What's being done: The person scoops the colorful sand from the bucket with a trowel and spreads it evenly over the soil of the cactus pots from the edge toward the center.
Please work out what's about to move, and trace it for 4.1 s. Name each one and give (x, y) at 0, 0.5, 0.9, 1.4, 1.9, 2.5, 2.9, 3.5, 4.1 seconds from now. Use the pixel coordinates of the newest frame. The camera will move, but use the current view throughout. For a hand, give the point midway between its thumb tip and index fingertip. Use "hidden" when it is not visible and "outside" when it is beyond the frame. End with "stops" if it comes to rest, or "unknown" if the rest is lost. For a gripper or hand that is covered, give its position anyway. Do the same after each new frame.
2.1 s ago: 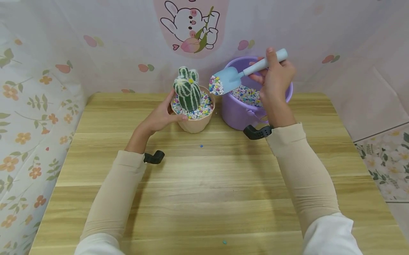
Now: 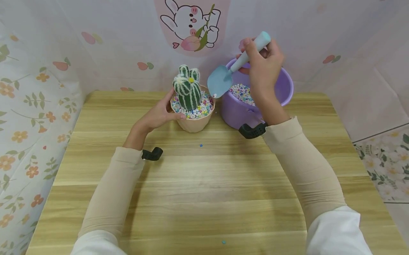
light blue plastic trowel: (233, 69) (232, 69) (241, 61) (256, 51) (266, 55) (271, 66) (269, 72) (267, 78) (262, 79)
cactus in a beige pot: (192, 106) (192, 105) (192, 105) (192, 106) (193, 105) (194, 102) (195, 100) stops
left hand: (183, 98) (183, 98) (183, 98) (184, 102) (188, 102) (189, 97) (189, 96) (190, 92) (190, 92)
right hand: (249, 39) (246, 39) (265, 24) (282, 11) (291, 19) (296, 35) (292, 44) (285, 50) (279, 52)

